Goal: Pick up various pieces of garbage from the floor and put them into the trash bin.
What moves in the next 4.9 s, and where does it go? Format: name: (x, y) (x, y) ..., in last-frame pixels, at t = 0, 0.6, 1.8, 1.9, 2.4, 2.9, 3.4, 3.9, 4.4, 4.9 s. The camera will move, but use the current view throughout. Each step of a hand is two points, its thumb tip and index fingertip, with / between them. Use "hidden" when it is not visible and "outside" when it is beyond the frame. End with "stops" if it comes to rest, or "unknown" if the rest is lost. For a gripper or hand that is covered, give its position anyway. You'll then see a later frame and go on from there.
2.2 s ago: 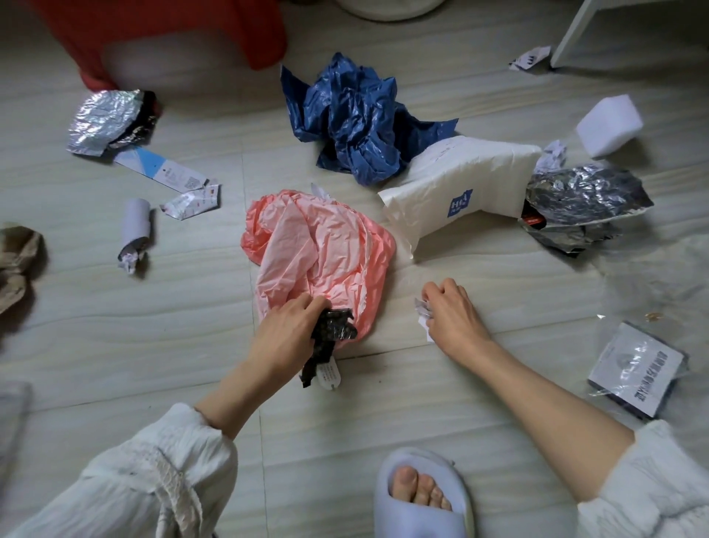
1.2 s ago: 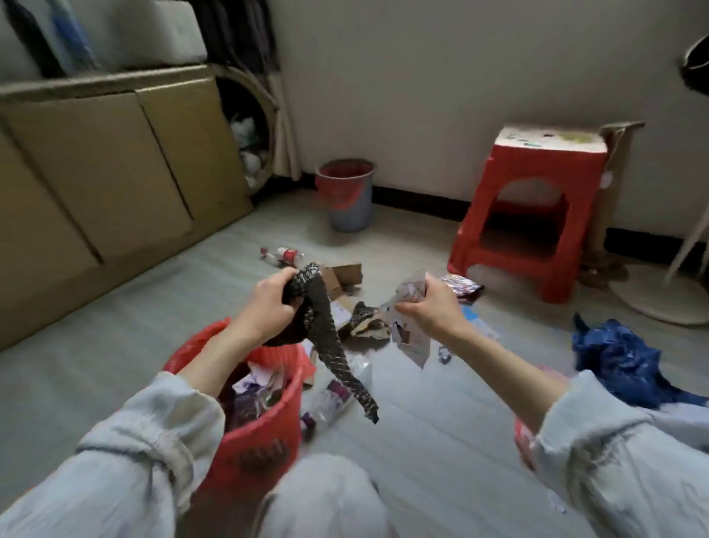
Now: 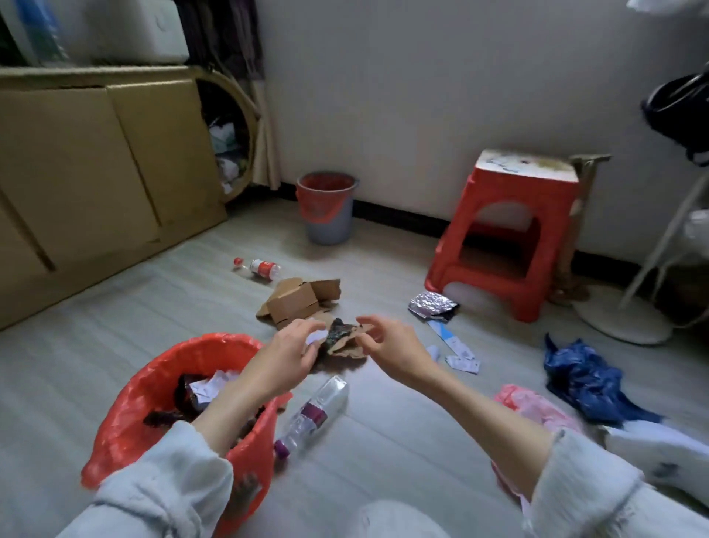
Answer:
left hand: (316, 340)/(326, 322) outside outside outside outside outside outside outside outside outside
right hand: (359, 333)/(354, 317) outside outside outside outside outside outside outside outside outside

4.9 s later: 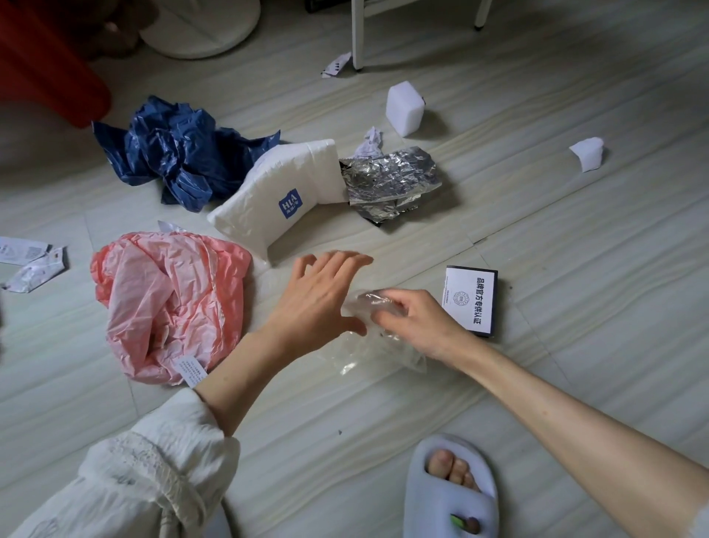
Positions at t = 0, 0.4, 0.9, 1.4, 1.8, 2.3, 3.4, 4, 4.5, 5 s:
clear plastic bag: (374, 333) (367, 321) (350, 308) (359, 314) (348, 310) (281, 284) outside hidden hidden outside
white card with black border: (470, 300) (470, 300) (470, 300) (470, 300) (462, 301) (411, 306) (116, 399) hidden hidden outside
left hand: (372, 324)/(370, 262) (362, 312)/(349, 292) (338, 289)/(338, 303) (352, 295)/(349, 311) (334, 294)/(334, 308) (275, 271)/(264, 287) outside unknown
right hand: (374, 313)/(361, 305) (383, 296)/(383, 287) (372, 301)/(366, 275) (401, 281)/(379, 275) (451, 298)/(485, 288) (421, 311)/(420, 300) (148, 372)/(147, 360) unknown

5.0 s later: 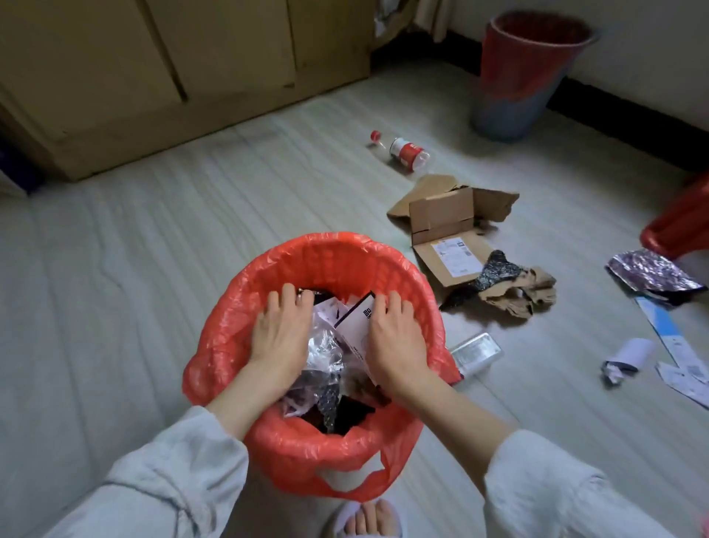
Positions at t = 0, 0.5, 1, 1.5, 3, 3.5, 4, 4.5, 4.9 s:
white card with black border: (360, 329) (361, 359) (360, 358) (367, 354) hidden hidden hidden hidden hidden
left hand: (291, 329)/(306, 300) (308, 397)/(314, 347) (307, 386)/(318, 342) (309, 409)/(329, 368) outside outside outside outside outside
right hand: (379, 343)/(382, 306) (373, 391)/(363, 369) (370, 396)/(360, 365) (379, 376)/(372, 367) outside outside outside outside outside

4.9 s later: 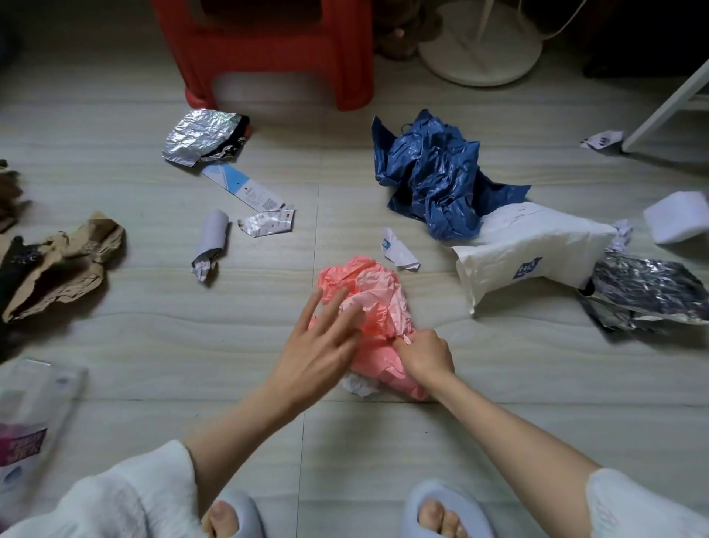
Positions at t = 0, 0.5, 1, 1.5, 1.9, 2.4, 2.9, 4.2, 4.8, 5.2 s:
pink plastic mailer bag: (371, 322) (375, 313) (365, 326) (373, 310) (343, 326) (328, 318) (326, 315) (214, 290) hidden outside
white paper scrap with blue mark: (399, 251) (399, 251) (399, 251) (399, 251) (399, 251) (399, 251) (385, 282) (325, 349) hidden outside
small crumpled white paper: (359, 384) (359, 384) (359, 384) (359, 384) (359, 384) (359, 384) (359, 384) (323, 368) hidden outside
left hand: (348, 346)/(354, 334) (363, 334)/(355, 338) (351, 314)/(339, 295) (369, 317)/(359, 316) (323, 315)/(314, 305) (339, 328)/(318, 309) (293, 362)/(305, 322) (170, 347)/(186, 288) unknown
right hand: (397, 339)/(402, 349) (389, 316)/(408, 286) (384, 322)/(383, 313) (387, 304)/(402, 299) (370, 323)/(366, 323) (374, 291)/(373, 259) (401, 308)/(396, 299) (358, 390)/(337, 375) outside outside

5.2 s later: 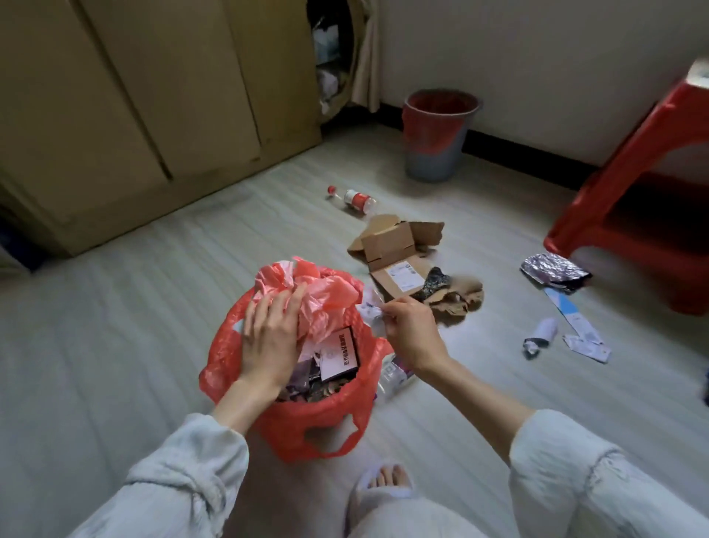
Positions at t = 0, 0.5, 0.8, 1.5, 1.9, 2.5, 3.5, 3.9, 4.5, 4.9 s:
pink plastic mailer bag: (310, 297) (313, 342) (313, 353) (315, 359) (313, 353) (323, 363) stops
left hand: (287, 335)/(301, 285) (317, 377)/(321, 331) (318, 387)/(317, 346) (339, 374)/(328, 348) (339, 373)/(329, 343) (388, 344)/(382, 301) outside outside outside outside
right hand: (389, 319)/(381, 318) (366, 359)/(355, 342) (356, 356)/(347, 344) (352, 346)/(349, 315) (349, 346)/(350, 312) (443, 351)/(440, 308) outside outside outside outside

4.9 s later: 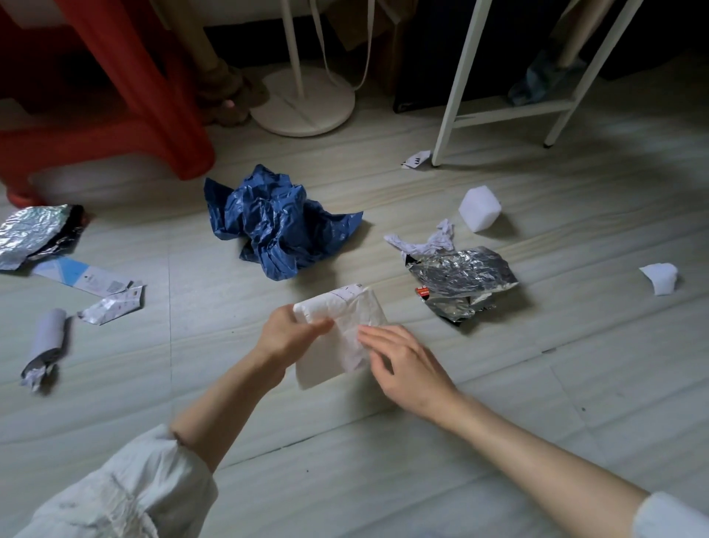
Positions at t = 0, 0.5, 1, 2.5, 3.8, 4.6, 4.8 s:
white mailer with blue logo: (338, 333) (333, 336) (318, 343) hidden outside outside outside
silver foil bag: (462, 283) (444, 299) (424, 341) hidden hidden outside outside
left hand: (330, 321)/(328, 321) (324, 316)/(318, 312) (309, 325)/(302, 322) unknown
right hand: (373, 349)/(358, 331) (406, 341)/(424, 301) (399, 359)/(423, 303) unknown

